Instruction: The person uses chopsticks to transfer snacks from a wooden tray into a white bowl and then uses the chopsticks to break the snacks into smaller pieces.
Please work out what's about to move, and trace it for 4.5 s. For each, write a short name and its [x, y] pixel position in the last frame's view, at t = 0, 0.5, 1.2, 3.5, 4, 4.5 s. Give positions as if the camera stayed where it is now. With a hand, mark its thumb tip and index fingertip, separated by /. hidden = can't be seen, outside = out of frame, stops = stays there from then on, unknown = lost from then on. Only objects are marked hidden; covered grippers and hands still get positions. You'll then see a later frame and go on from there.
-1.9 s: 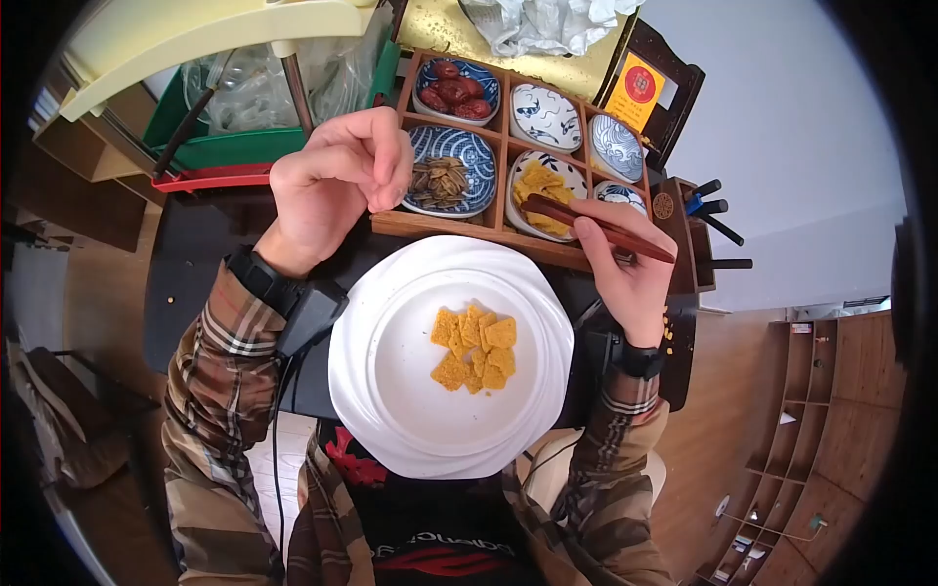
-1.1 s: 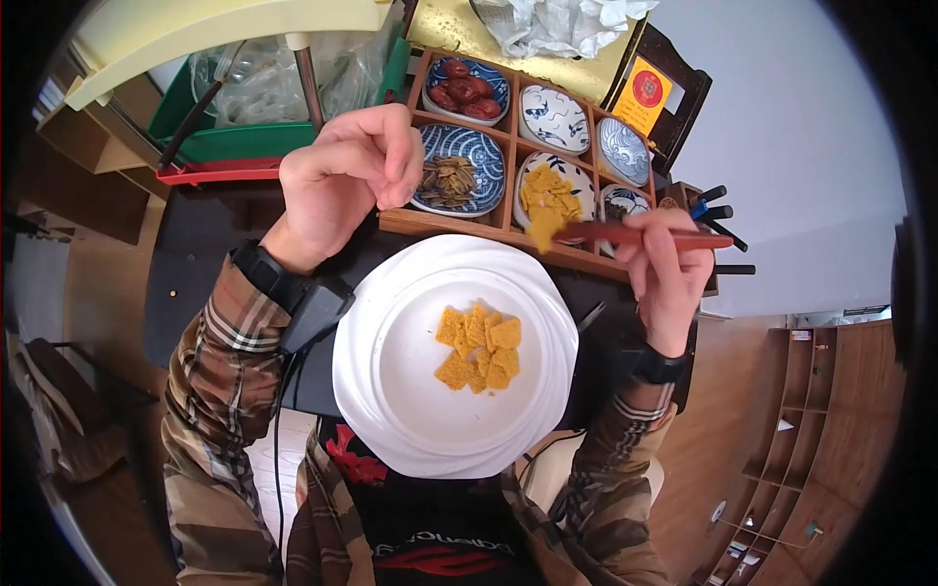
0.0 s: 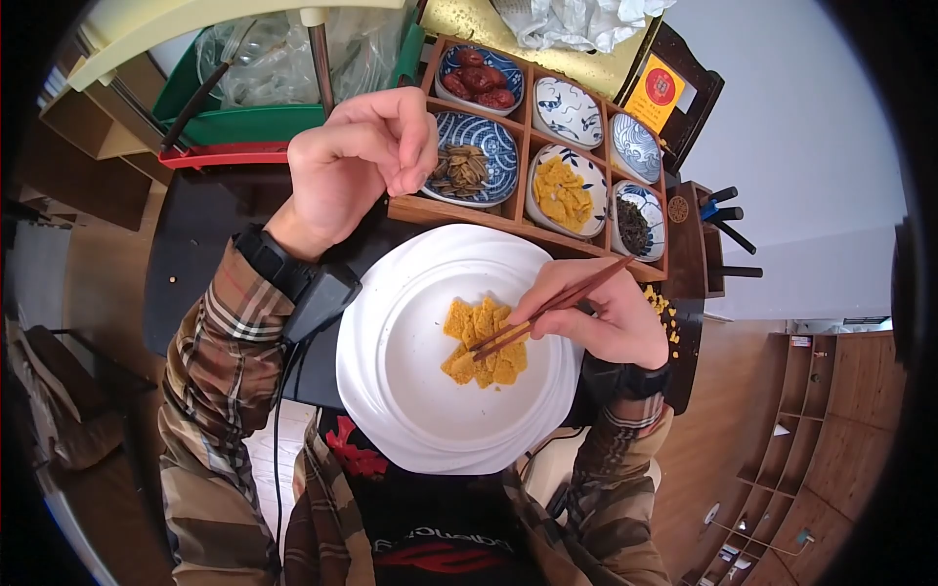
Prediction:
reddish-brown wooden tong-style chopsticks: [553, 308] [562, 300] [527, 339] [627, 256] [641, 217] [612, 217]
large yellow snack chip: [460, 365] [433, 355] [435, 354] [471, 354] stops
right hand: [536, 327]/[520, 315] [551, 318]/[532, 298] [516, 365]/[492, 342] [622, 252]/[603, 247] [629, 207]/[626, 199] [597, 217]/[597, 197]

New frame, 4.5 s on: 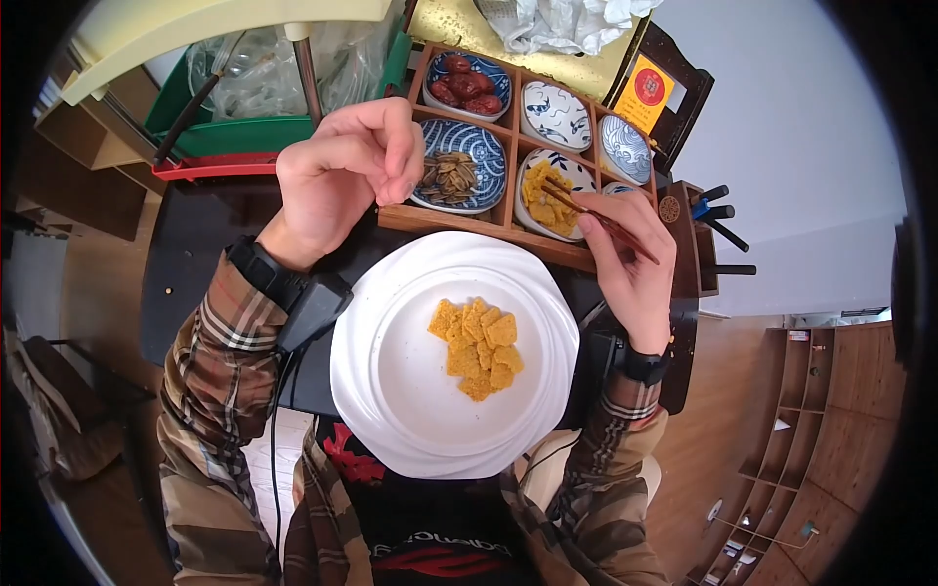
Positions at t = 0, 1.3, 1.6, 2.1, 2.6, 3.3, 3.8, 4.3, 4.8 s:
reddish-brown wooden tong-style chopsticks: [601, 220] [623, 221] [643, 215] [614, 271] [568, 293] [562, 293] [567, 265] [641, 203] [620, 206]
small yellow snack chip: hidden hidden hidden [520, 312] [494, 349] hidden hidden hidden hidden
right hand: [586, 220]/[585, 200] [606, 215]/[606, 211] [634, 206]/[628, 202] [625, 253]/[602, 261] [561, 292]/[547, 298] [552, 297]/[537, 295] [560, 262]/[547, 257] [644, 191]/[630, 184] [617, 196]/[605, 191]

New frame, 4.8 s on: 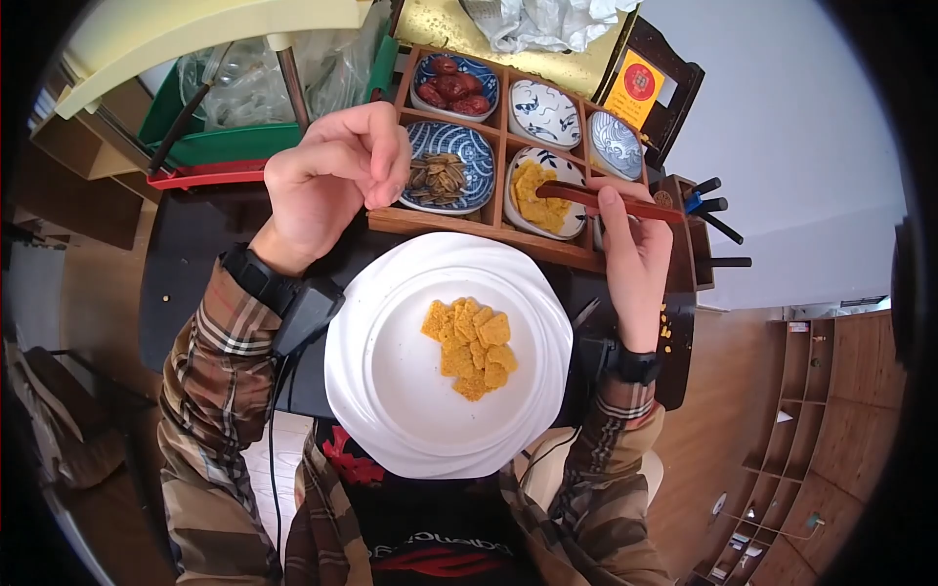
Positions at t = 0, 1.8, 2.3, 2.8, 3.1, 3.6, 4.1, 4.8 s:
reddish-brown wooden tong-style chopsticks: [610, 202] [604, 210] [633, 211] [617, 204] [609, 200] [627, 210] [589, 229] [605, 283]
right hand: [606, 192]/[594, 188] [594, 206]/[594, 193] [626, 195]/[624, 198] [616, 189]/[606, 193] [615, 187]/[598, 191] [625, 198]/[613, 198] [575, 227]/[577, 215] [626, 262]/[607, 266]

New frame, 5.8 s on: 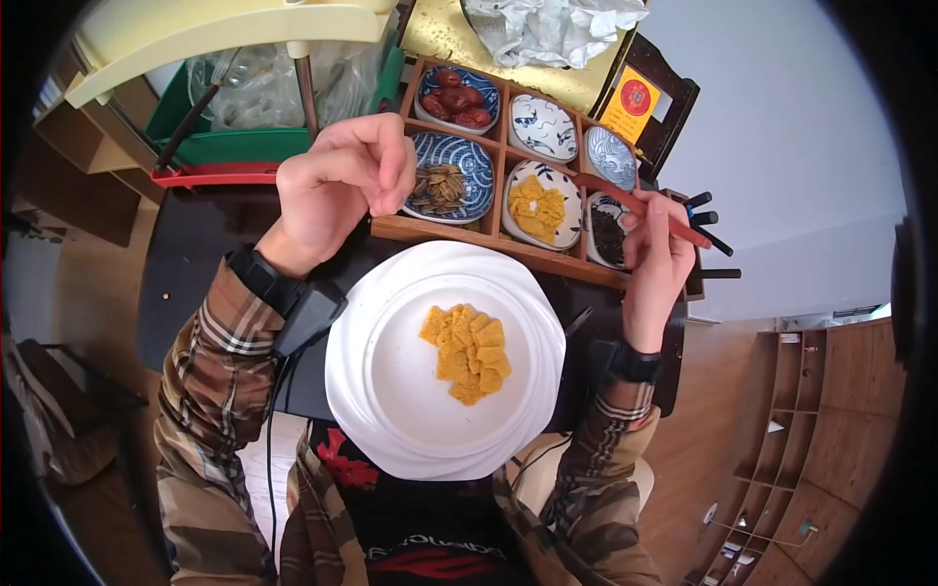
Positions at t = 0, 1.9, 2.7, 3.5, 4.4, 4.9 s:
reddish-brown wooden tong-style chopsticks: [642, 208] [597, 232] [591, 240] [583, 237] [585, 226] [609, 218]
right hand: [657, 201]/[638, 199] [581, 232]/[586, 218] [582, 236]/[584, 220] [574, 237]/[576, 220] [579, 223]/[578, 210] [597, 213]/[597, 200]

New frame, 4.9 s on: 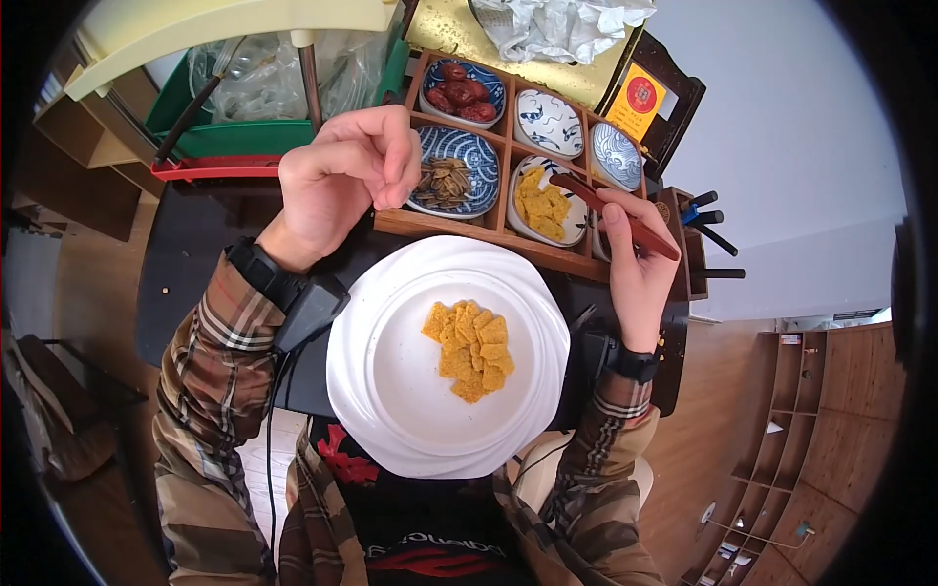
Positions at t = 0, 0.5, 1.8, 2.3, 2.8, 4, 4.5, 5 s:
reddish-brown wooden tong-style chopsticks: [616, 215] [624, 213] [588, 218] [602, 217] [597, 217] [626, 226] [633, 219] [623, 220]
right hand: [604, 210]/[604, 196] [627, 202]/[618, 206] [583, 215]/[579, 201] [597, 217]/[599, 195] [588, 216]/[592, 198] [630, 212]/[611, 217] [627, 208]/[620, 205] [628, 206]/[617, 211]

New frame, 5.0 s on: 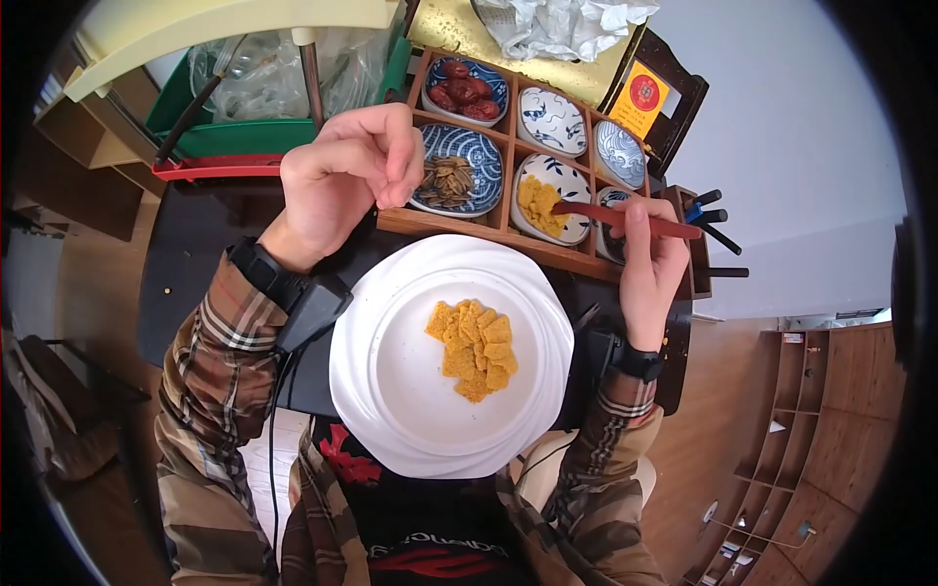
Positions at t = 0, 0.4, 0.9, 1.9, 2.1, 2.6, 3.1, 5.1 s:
reddish-brown wooden tong-style chopsticks: [627, 218] [631, 216] [624, 208] [630, 213] [618, 218] [635, 219] [588, 284] [620, 216]
right hand: [632, 205]/[621, 210] [630, 205]/[629, 208] [633, 197]/[626, 200] [637, 201]/[631, 203] [620, 209]/[618, 209] [650, 205]/[641, 205] [597, 258]/[583, 257] [628, 209]/[615, 203]

